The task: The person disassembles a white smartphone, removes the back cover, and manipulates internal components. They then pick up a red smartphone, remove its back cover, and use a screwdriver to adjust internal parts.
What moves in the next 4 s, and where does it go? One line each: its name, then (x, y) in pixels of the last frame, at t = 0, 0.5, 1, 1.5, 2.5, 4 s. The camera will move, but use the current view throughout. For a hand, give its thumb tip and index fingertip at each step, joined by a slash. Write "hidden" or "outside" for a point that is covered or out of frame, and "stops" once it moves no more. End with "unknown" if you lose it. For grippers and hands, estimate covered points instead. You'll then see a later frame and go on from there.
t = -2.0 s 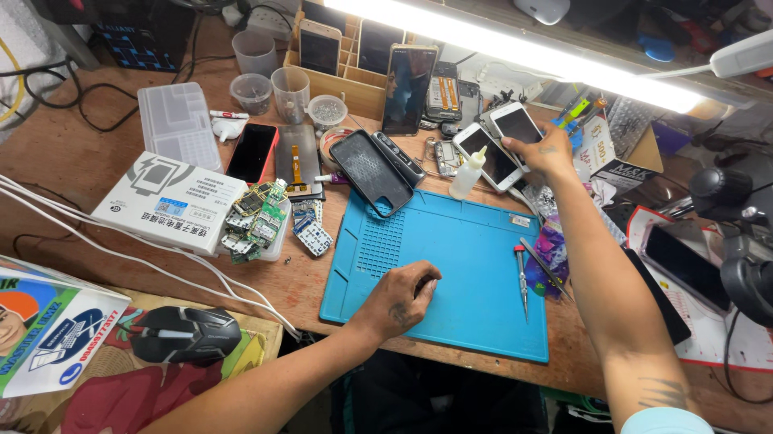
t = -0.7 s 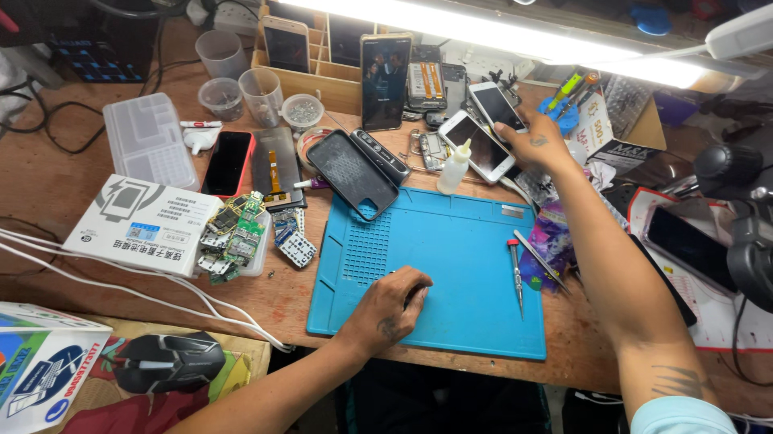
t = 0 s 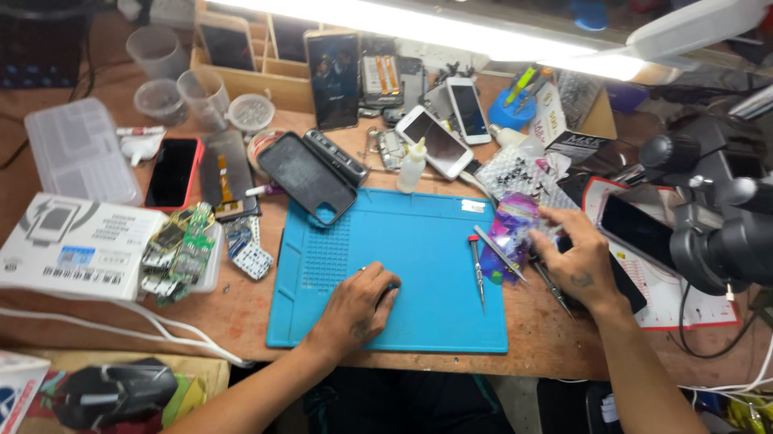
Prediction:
metal tweezers: (499, 252) (505, 249) (535, 256) (530, 259) (521, 299) (521, 299)
purple plastic packet: (510, 236) (510, 236) (510, 236) (510, 236) (511, 234) outside
left hand: (393, 292)/(395, 286) (396, 294)/(397, 288) (396, 291)/(399, 285) (412, 320)/(405, 307) (405, 309)/(403, 302) (394, 296)/(398, 278)
right hand: (531, 236)/(540, 209) (503, 259)/(513, 257) (532, 276)/(544, 273) (517, 267)/(538, 249) (498, 253)/(545, 208) (758, 123)/outside

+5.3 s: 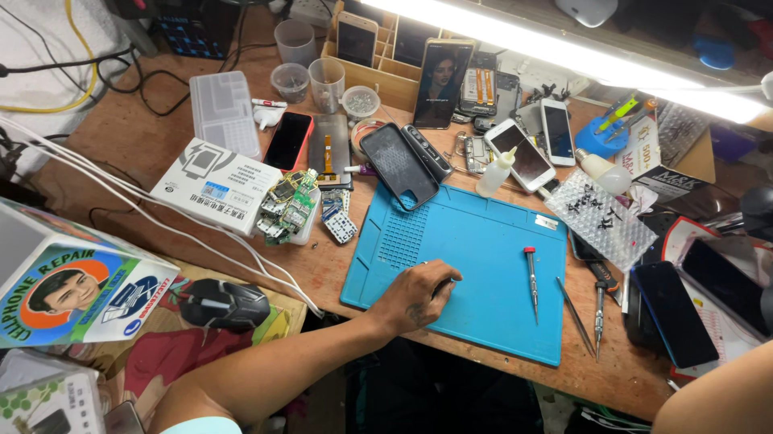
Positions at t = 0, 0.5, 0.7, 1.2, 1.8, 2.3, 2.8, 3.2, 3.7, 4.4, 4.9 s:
red smartphone: (289, 141) (289, 141) (289, 141) (290, 132) (296, 128) (306, 114) (469, 265) (464, 284) (460, 280) (454, 285) (457, 286)
silver screwdriver with orange cap: (621, 125) (621, 125) (621, 125) (621, 125) (621, 125) (621, 125) (621, 125) (621, 125) (621, 125) (621, 125) (643, 116)
left hand: (452, 285)/(458, 281) (440, 253)/(447, 247) (368, 172)/(362, 163) (289, 144)/(282, 140) (304, 144)/(282, 131) (324, 129)/(291, 119) (474, 289)/(479, 239) (471, 308)/(465, 257) (466, 302)/(463, 252) (450, 309)/(449, 264) (444, 311)/(446, 267)
right hand: (730, 234)/(742, 224) (486, 328)/(490, 310) (486, 327)/(487, 312) (492, 328)/(492, 315) (492, 329)/(491, 318) (493, 328)/(493, 316) (495, 322)/(498, 302) (492, 321)/(496, 299) (491, 323)/(493, 305) (611, 180)/(618, 168) (627, 122)/(633, 122)

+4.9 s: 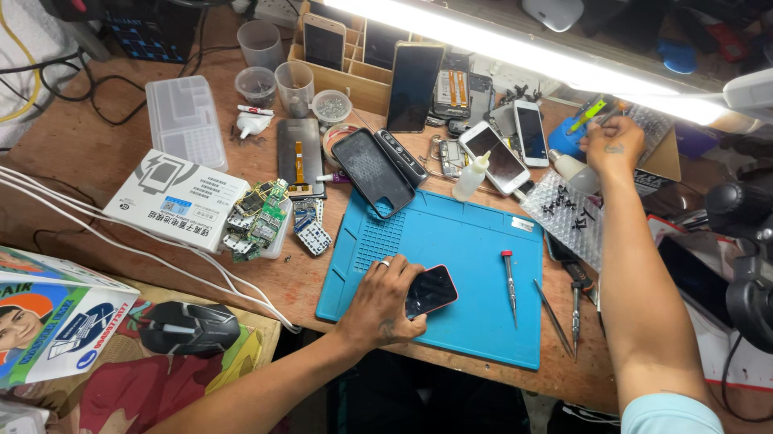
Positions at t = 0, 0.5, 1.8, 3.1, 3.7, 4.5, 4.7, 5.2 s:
red smartphone: (429, 292) (426, 275) (408, 270) stops
silver screwdriver with orange cap: (608, 117) (594, 184) (494, 269) (494, 273) (491, 269) (487, 268) (487, 267) (490, 262)
left hand: (416, 317)/(417, 272) (419, 301)/(415, 256) (410, 291)/(411, 247) (412, 297)/(418, 251) stops
right hand: (592, 123)/(598, 123) (581, 184)/(581, 181) (483, 272)/(500, 256) (481, 271)/(490, 259) (483, 271)/(488, 246) (483, 258)/(482, 245) (483, 268)/(484, 244) (480, 262)/(484, 256)

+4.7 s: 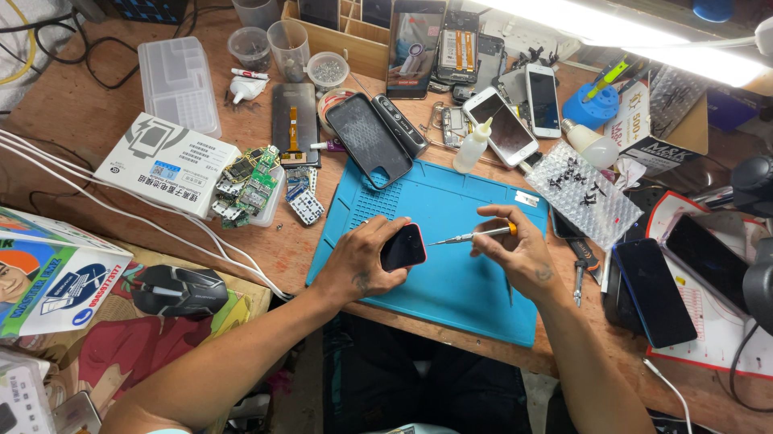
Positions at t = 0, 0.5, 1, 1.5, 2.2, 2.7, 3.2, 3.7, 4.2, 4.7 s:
silver screwdriver with orange cap: (473, 236) (476, 230) (408, 164) (408, 164) (408, 164) (408, 164) (408, 164) (408, 164) (408, 164) (427, 178)
right hand: (478, 241)/(482, 217) (476, 235)/(481, 229) (441, 257)/(440, 247) (437, 265)/(441, 251) (423, 207)/(425, 192) (450, 20)/(456, 11) (446, 12)/(445, 15) (406, 119)/(419, 86) (438, 192)/(438, 177) (450, 190)/(456, 176)

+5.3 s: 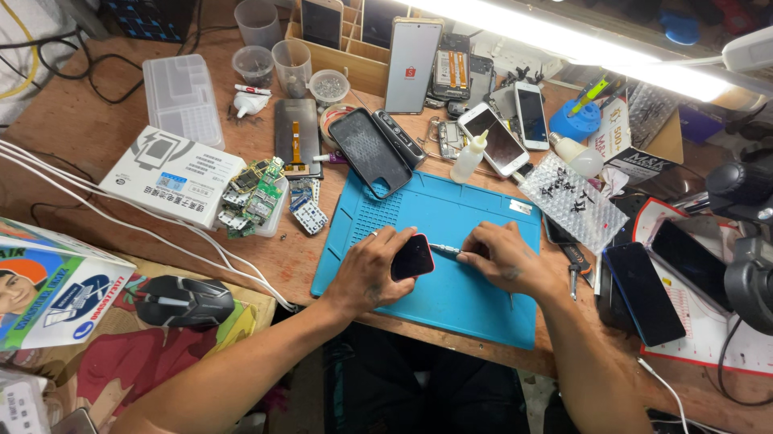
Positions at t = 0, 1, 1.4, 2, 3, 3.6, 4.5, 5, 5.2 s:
silver screwdriver with orange cap: (457, 251) (476, 250) (475, 250) (471, 250) (474, 252) (469, 252) (458, 255) stops
right hand: (461, 258)/(468, 255) (465, 253)/(468, 251) (464, 253)/(466, 252) (463, 253)/(466, 252) (464, 265)/(460, 248) (467, 251)/(460, 252) (446, 263)/(442, 256) (442, 266)/(440, 267) (443, 268)/(444, 270)

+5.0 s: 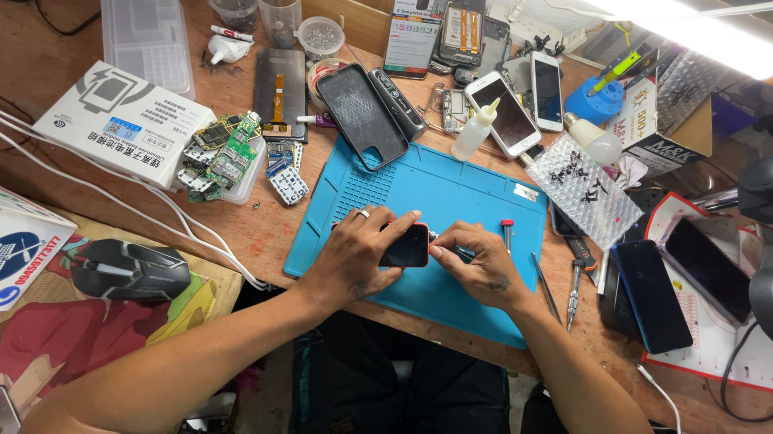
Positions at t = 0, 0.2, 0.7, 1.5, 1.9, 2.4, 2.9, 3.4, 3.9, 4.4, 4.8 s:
right hand: (432, 254)/(429, 255) (432, 255)/(433, 258) (433, 254)/(430, 249) (433, 243)/(434, 246) (436, 241)/(439, 245) (435, 251)/(440, 239) (434, 249)/(442, 237) (433, 259)/(441, 239) (439, 259)/(445, 239) (428, 275)/(433, 250) (438, 268)/(443, 250)

